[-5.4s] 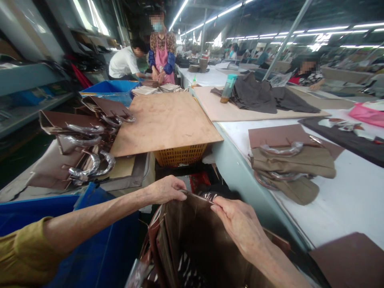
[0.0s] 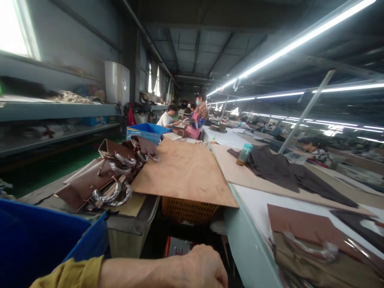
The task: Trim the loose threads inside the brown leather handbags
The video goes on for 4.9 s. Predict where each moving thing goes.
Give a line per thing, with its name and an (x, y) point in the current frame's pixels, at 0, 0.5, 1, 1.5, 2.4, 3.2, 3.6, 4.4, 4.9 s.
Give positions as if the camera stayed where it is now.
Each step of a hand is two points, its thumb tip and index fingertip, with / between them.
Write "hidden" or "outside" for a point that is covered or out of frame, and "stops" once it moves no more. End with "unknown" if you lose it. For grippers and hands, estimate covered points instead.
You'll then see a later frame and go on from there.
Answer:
brown leather handbag with plastic-wrapped handles: hidden hidden (220, 284) outside outside outside outside outside outside
left hand: outside outside/(226, 284) (201, 285)/(206, 254) (203, 267)/(213, 254) outside (215, 284)/(221, 277) (213, 284)/(215, 284) outside outside

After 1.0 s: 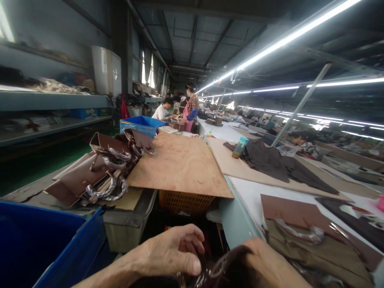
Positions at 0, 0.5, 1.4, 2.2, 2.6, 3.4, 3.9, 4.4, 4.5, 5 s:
brown leather handbag with plastic-wrapped handles: (219, 274) outside outside outside outside outside outside outside outside outside
left hand: (203, 281)/(207, 248) (203, 259)/(212, 246) outside (214, 274)/(219, 267) (212, 273)/(213, 274) (216, 279)/(221, 280) (222, 280)/(229, 286) (225, 285)/outside outside outside
right hand: (241, 261)/(246, 273) outside outside outside outside outside outside outside outside outside

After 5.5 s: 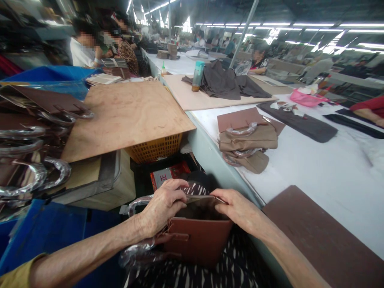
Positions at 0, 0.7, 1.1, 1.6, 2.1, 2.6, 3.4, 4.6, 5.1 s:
brown leather handbag with plastic-wrapped handles: (194, 232) (194, 233) (195, 237) (197, 236) (196, 236) (196, 230) (198, 227) (196, 222) (164, 205)
left hand: (184, 204)/(187, 210) (184, 204)/(186, 209) (185, 210)/(188, 219) (189, 207)/(191, 213) (187, 207)/(188, 214) (184, 196)/(187, 201) (186, 193)/(185, 194) (202, 197)/(199, 200) (197, 203)/(203, 203)
right hand: (219, 208)/(210, 207) (217, 206)/(212, 208) (219, 206)/(210, 204) (206, 197)/(206, 207) (207, 204)/(205, 206) (206, 188)/(212, 200) (213, 201)/(211, 206) (210, 199)/(217, 211) unknown

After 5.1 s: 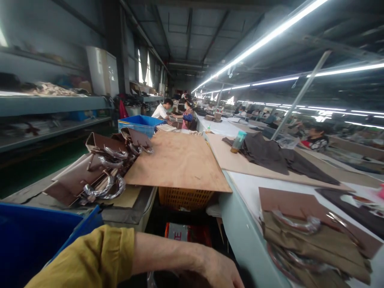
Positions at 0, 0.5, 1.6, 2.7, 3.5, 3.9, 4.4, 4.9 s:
brown leather handbag with plastic-wrapped handles: (189, 281) outside outside outside outside outside outside outside
left hand: outside outside outside (233, 287)/outside (221, 266)/(214, 276) (223, 284)/outside outside (207, 272)/(208, 276)

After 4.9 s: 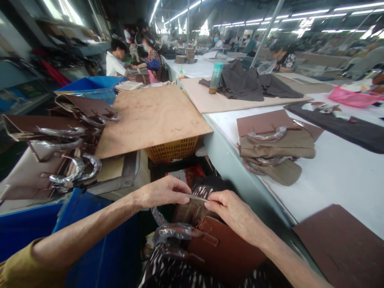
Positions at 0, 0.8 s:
left hand: (190, 201)/(192, 202) (195, 207)/(194, 209)

